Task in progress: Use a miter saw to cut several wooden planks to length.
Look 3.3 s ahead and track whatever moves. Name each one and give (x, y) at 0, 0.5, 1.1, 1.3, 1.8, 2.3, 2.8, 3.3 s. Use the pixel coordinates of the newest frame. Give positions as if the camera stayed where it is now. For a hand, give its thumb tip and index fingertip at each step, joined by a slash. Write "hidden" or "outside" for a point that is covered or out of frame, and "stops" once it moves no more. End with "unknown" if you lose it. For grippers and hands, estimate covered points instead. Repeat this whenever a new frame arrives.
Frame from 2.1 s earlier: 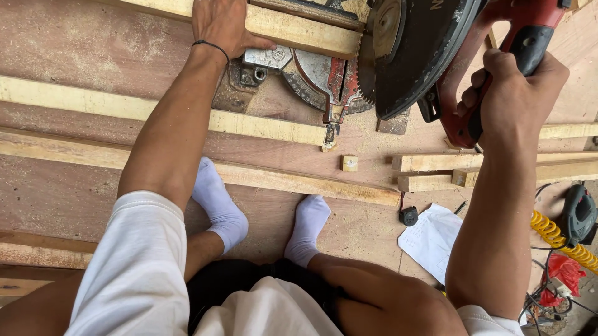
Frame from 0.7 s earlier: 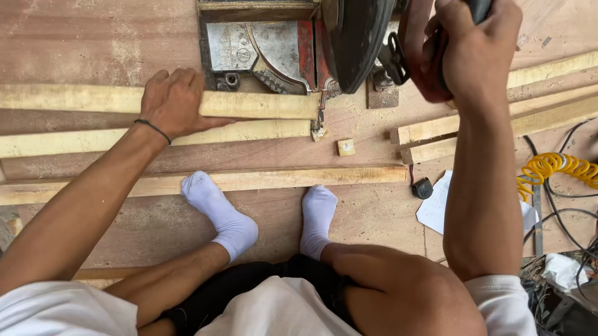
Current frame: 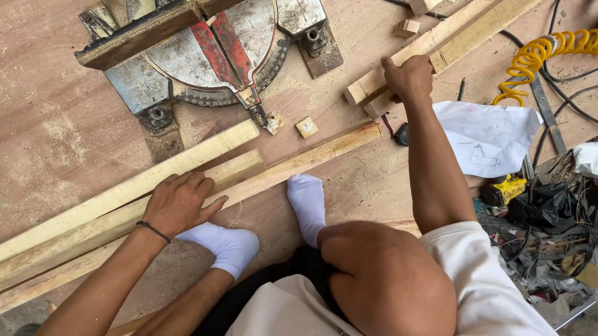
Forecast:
yellowish wooden plank: (131, 220) (160, 218) (30, 320) stops
orange-tinted wooden plank: (481, 33) (461, 46) (412, 122) (369, 149) (432, 140) (93, 183) outside (64, 211)
left hand: (223, 201)/(207, 186) (322, 146)/(308, 138) (282, 183)/(278, 181) (232, 256)/(223, 211) (263, 263)/(248, 234) unknown
right hand: (384, 53)/(399, 75) (373, 63)/(407, 60) (318, 175)/(318, 140) (389, 132)/(352, 120) (378, 196)/(399, 132) (270, 257)/(266, 233) (234, 224)/(191, 198) (171, 162)/(129, 143)

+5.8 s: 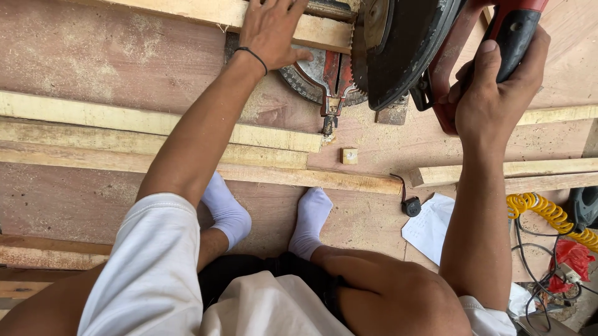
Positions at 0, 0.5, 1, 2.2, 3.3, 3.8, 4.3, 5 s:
red and black miter saw head: (439, 51) (436, 55) (437, 56) (434, 62) (425, 58) (425, 60) (435, 54) (408, 65)
orange-tinted wooden plank: (234, 14) (271, 22) (280, 25) (329, 31) (269, 21) (246, 15) (223, 9) (189, 2)
left hand: (305, 53)/outside (317, 44)/(306, 13) (315, 45)/(300, 22) (317, 40)/(300, 29) (317, 43)/(305, 16) unknown
right hand: (487, 51)/(499, 40) (481, 61)/(483, 50) (478, 56)/(481, 61) (473, 60)/(478, 61) (448, 82)/(452, 87) (447, 82)/(454, 84) (458, 74)/(462, 76) (422, 99)/(423, 105)

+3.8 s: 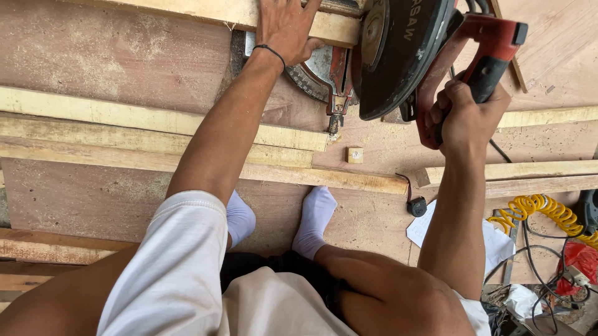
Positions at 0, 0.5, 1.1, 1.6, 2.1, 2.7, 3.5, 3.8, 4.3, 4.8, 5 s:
red and black miter saw head: (430, 58) (441, 51) (412, 62) (462, 68) (496, 0) outside stops
orange-tinted wooden plank: (249, 9) (225, 4) outside (154, 52) (152, 143) (142, 148) (103, 128) stops
pale yellow rough plank: (549, 117) (549, 117) (549, 117) (549, 117) (549, 117) (580, 122) outside (558, 251) outside (232, 144) (229, 102)
right hand: (455, 79)/(462, 80) (466, 70)/(471, 72) (428, 95)/(429, 102) (479, 75)/(484, 81) unknown

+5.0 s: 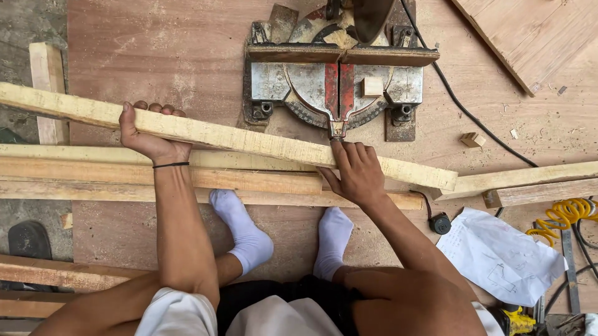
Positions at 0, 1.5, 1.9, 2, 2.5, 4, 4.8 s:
red and black miter saw head: (369, 14) hidden hidden hidden (410, 19) (395, 41) (393, 36)
pale yellow rough plank: (229, 138) (195, 46) (197, 51) (200, 51) (199, 45) (265, 50) (229, 55)
left hand: (123, 104)/(141, 107) (245, 76)/(225, 50) (265, 76)/(239, 50) (264, 74)/(241, 51) (262, 70)/(242, 48) (306, 66)/(299, 40) (304, 67)/(298, 25)

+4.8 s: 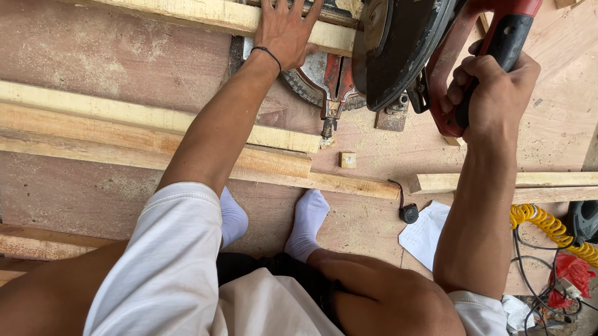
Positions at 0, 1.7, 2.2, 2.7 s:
red and black miter saw head: (439, 51) (420, 59) (430, 61) (434, 59)
pale yellow rough plank: (229, 17) hidden (258, 22) (223, 14)
right hand: (471, 60)/(473, 55) (457, 73)/(463, 68) (460, 72)/(464, 71) (464, 68)/(468, 70)

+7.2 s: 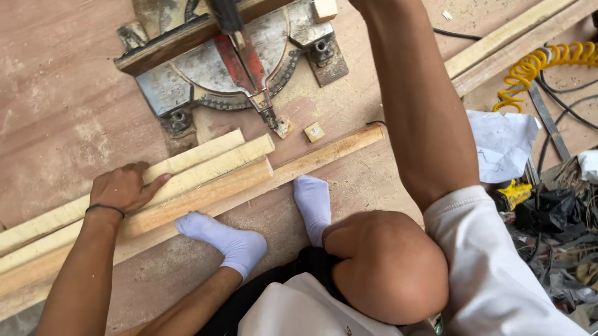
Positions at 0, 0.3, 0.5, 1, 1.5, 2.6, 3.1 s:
pale yellow rough plank: (121, 189) (113, 198) (111, 199) (77, 193) stops
pale pinkish-brown plank: (523, 45) (523, 45) (523, 45) (517, 106) (466, 156) (303, 243) (56, 205)
left hand: (169, 176)/(146, 170) (162, 185)/(142, 178) (179, 182)/(155, 185) (385, 127)/(370, 114) (282, 259)/(273, 233) unknown

